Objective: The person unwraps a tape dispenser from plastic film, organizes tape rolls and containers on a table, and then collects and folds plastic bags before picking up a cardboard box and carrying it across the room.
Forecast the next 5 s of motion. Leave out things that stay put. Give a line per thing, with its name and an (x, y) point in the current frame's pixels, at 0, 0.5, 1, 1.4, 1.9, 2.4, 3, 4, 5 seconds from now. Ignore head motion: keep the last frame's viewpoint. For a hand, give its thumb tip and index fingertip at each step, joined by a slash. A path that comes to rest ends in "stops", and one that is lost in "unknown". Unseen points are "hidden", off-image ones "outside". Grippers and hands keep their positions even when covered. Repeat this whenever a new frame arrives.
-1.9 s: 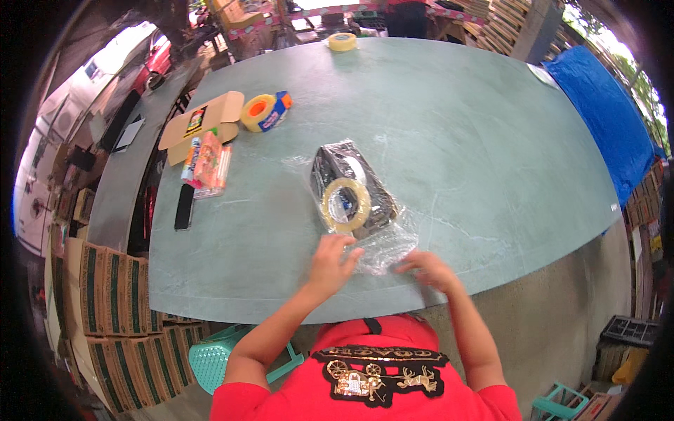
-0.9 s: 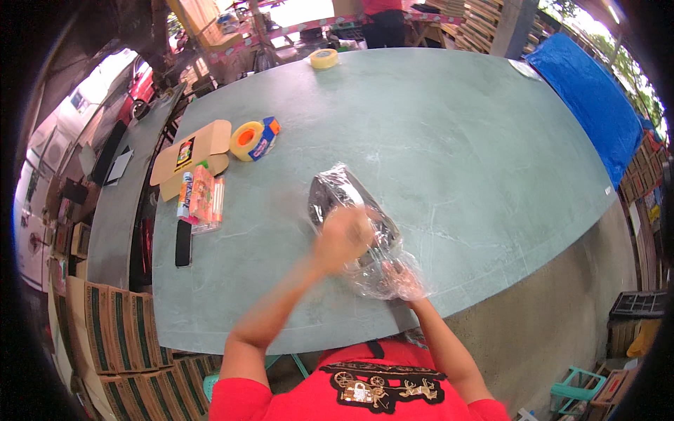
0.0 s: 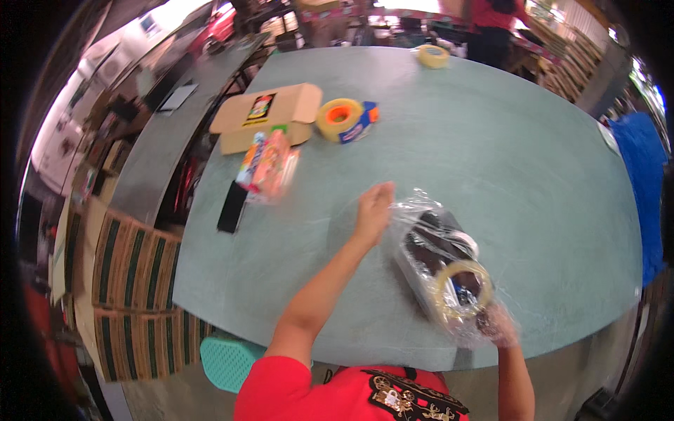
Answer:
large clear plastic bag: (448, 265) (442, 265) (455, 263) (450, 267) (441, 260) (474, 233) (355, 229) (364, 241) (364, 241)
clear plastic container: (444, 272) (464, 296) (485, 295) (471, 294) (469, 293) (472, 304) (474, 323) (470, 295) (464, 249)
black desktop tape dispenser: (451, 250) (474, 278) (488, 282) (479, 276) (477, 275) (488, 279) (484, 311) (486, 278) (282, 267)
thin yellowish tape roll: (462, 288) (470, 312) (485, 314) (470, 309) (470, 308) (490, 320) (491, 340) (463, 294) (466, 232)
black fabric pouch: (423, 234) (444, 243) (467, 258) (467, 258) (467, 258) (485, 238) (350, 213) stops
left hand: (387, 184)/(387, 201) (415, 167)/(398, 175) (473, 366)/(467, 350) (452, 353)/(457, 345) (398, 237)/(398, 233) (442, 172)/(445, 177) (287, 159)/(285, 145) (477, 245)/(470, 237) (245, 214)/(250, 198)
right hand: (475, 321)/(473, 308) (485, 333)/(481, 332) (501, 337)/(481, 345) (456, 347)/(446, 348) (468, 339)/(468, 335) (475, 354)/(475, 340) (512, 348)/(500, 351) (469, 334)/(464, 332) (478, 302)/(470, 302)

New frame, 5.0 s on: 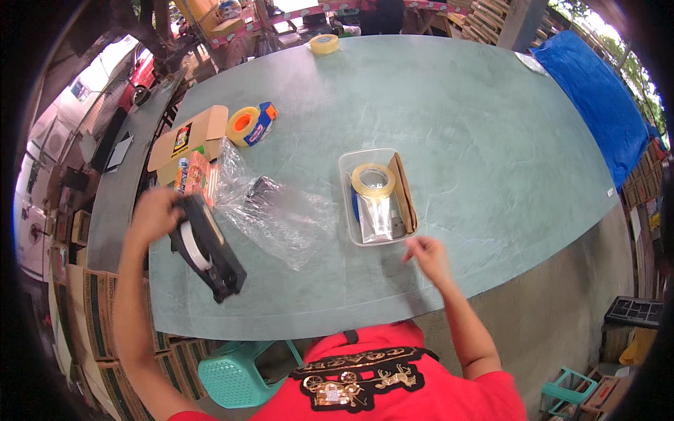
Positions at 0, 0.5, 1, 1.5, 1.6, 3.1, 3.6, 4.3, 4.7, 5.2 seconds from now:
clear plastic container: (376, 198) (376, 198) (375, 195) (372, 200) (377, 199) (262, 161) (258, 157) (257, 155) (280, 162) (267, 162)
black desktop tape dispenser: (207, 247) (216, 274) stops
bunch of small clear plastic sleeves: (376, 216) (371, 207) (383, 215) (446, 181) (459, 176) (233, 141) (230, 147) (221, 132) (221, 132) (255, 139)
blue and orange packing tape dispenser: (251, 124) (251, 124) (251, 124) (251, 124) (251, 124) (251, 124) (251, 124) (251, 124) (253, 125) (220, 95)
left hand: (176, 215)/(178, 203) (192, 242)/(191, 236) (367, 198)/(367, 183) (366, 209)/(359, 191) (366, 205)/(355, 186) (245, 220)/(243, 214) (197, 227)/(196, 223) (218, 155)/(214, 153) (261, 133)/(250, 126) (228, 121)/(211, 102)
right hand: (407, 241)/(403, 245) (371, 220)/(385, 211) (378, 226)/(395, 214) (445, 197)/(442, 186) (458, 191)/(454, 183) (265, 142)/(264, 136) (269, 185)/(268, 167) (281, 176)/(284, 174) (305, 189)/(304, 176) (283, 181)/(285, 180)

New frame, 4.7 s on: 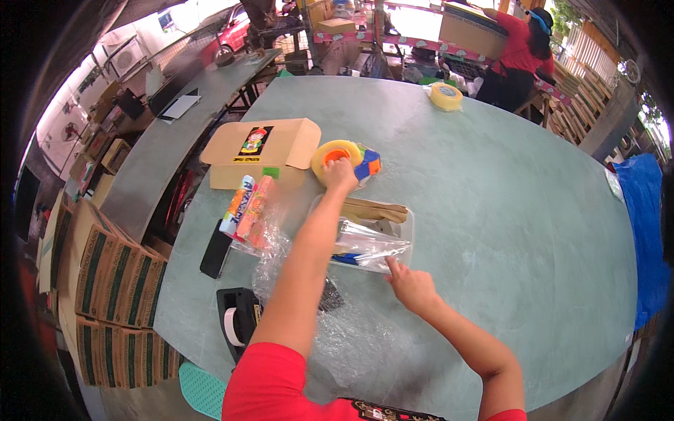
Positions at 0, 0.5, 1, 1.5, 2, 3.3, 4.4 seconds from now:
bunch of small clear plastic sleeves: (371, 244) (370, 229) (373, 231) (364, 216) (381, 233) stops
blue and orange packing tape dispenser: (345, 163) (335, 130) (274, 154) (270, 168) (271, 163) (282, 188) (267, 169)
blue-handled cutting pliers: hidden hidden hidden (341, 248) (339, 221) (328, 242) (328, 242)
green-handled scissors: hidden hidden hidden (365, 257) (365, 257) (363, 236) (376, 261)
left hand: (353, 179)/(342, 163) (334, 173)/(320, 136) (284, 197)/(261, 165) (274, 214)/(257, 184) (275, 207)/(259, 178) (285, 230)/(272, 203) (271, 212)/(259, 191)
right hand: (386, 280)/(389, 264) (363, 257)/(365, 255) (365, 256)/(366, 249) (367, 247)/(363, 242) (356, 218)/(350, 222) (369, 257)/(373, 241) (323, 221)/(322, 213)

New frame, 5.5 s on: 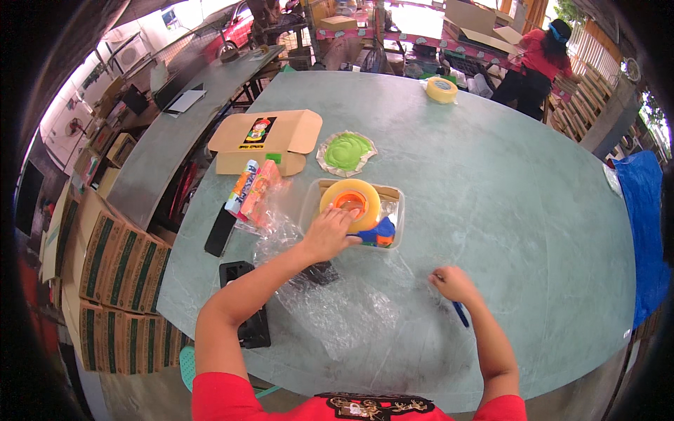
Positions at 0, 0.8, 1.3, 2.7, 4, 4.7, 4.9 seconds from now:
large clear plastic bag: (332, 295) (332, 295) (332, 295) (332, 295) (332, 295) (390, 278) (378, 301)
black fabric pouch: (319, 273) (319, 273) (319, 273) (319, 273) (319, 273) (381, 252) (388, 288)
blue and orange packing tape dispenser: (357, 212) (340, 179) (249, 191) (346, 199) (314, 178) stops
blue-handled cutting pliers: (455, 305) (436, 307) stops
blue and white pen: hidden hidden hidden (435, 224) (391, 257) stops
left hand: (350, 240)/(356, 214) (337, 189)/(323, 166) (234, 195)/(219, 182) (352, 226)/(353, 207) (247, 332)/(222, 293) (312, 265)/(338, 269) (343, 303)/(368, 327)
right hand: (430, 279)/(434, 281) (383, 190)/(381, 187) (351, 237)/(353, 236) (440, 230)/(439, 234) (347, 299)/(337, 295) (450, 277)/(445, 243) (413, 316)/(401, 295)

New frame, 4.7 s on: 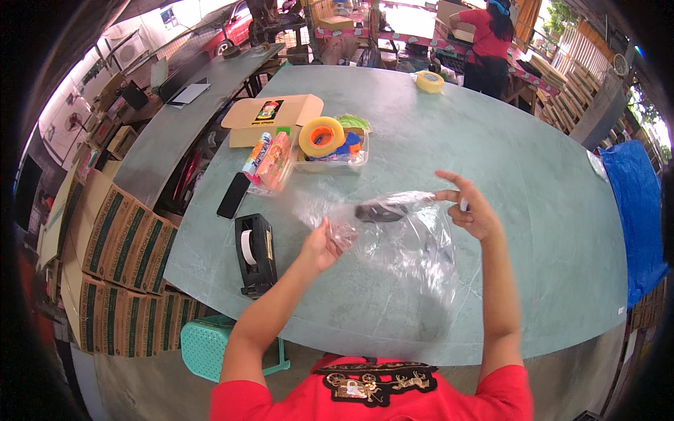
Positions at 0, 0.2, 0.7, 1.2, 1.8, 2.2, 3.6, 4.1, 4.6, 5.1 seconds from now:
large clear plastic bag: (390, 234) (379, 256) (412, 168) (424, 165) (370, 118) (379, 137) (362, 162) (301, 139) stops
clear plastic container: (333, 152) (333, 152) (333, 152) (333, 152) (333, 152) (333, 152) (333, 152) (346, 154) (344, 152) (341, 151)
black fabric pouch: (381, 213) (388, 245) (395, 187) (420, 195) (394, 196) (374, 201) (398, 230) stops
left hand: (322, 216)/(344, 221) (350, 249)/(373, 272) (320, 214)/(307, 152) (361, 178)/(316, 116) (362, 110)/(356, 131) (361, 136)/(359, 139) (357, 176)/(360, 155) (309, 160)/(306, 156) (304, 150)/(301, 148) (323, 172)/(305, 152)
right hand: (442, 203)/(436, 186) (414, 247)/(403, 229) (408, 76)/(389, 75) (434, 88)/(418, 82) (408, 190)/(415, 154) (423, 146)/(440, 108) (390, 163)/(375, 164) (369, 163)/(375, 156) (366, 162)/(357, 163) (365, 161)/(357, 165)

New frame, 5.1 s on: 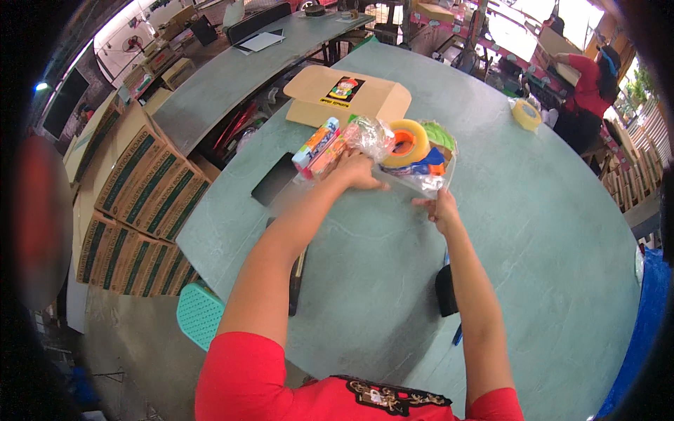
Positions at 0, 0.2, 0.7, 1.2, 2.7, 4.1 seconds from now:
large clear plastic bag: (369, 139) (371, 151) (368, 167) (368, 167) (368, 167) hidden
black desktop tape dispenser: (295, 274) (295, 274) (280, 269) (312, 337) (598, 390) hidden
blue and orange packing tape dispenser: (409, 147) (413, 155) (412, 164) (412, 164) (412, 164) hidden
left hand: (387, 187)/(373, 154) (369, 197)/(372, 169) (303, 250)/(294, 215) (304, 331)/(352, 314) (524, 415)/(532, 410) outside
right hand: (437, 189)/(426, 189) (441, 189)/(433, 192) (404, 224)/(399, 218) (398, 315)/(393, 307) (582, 389)/(586, 395) (525, 404)/(532, 397)

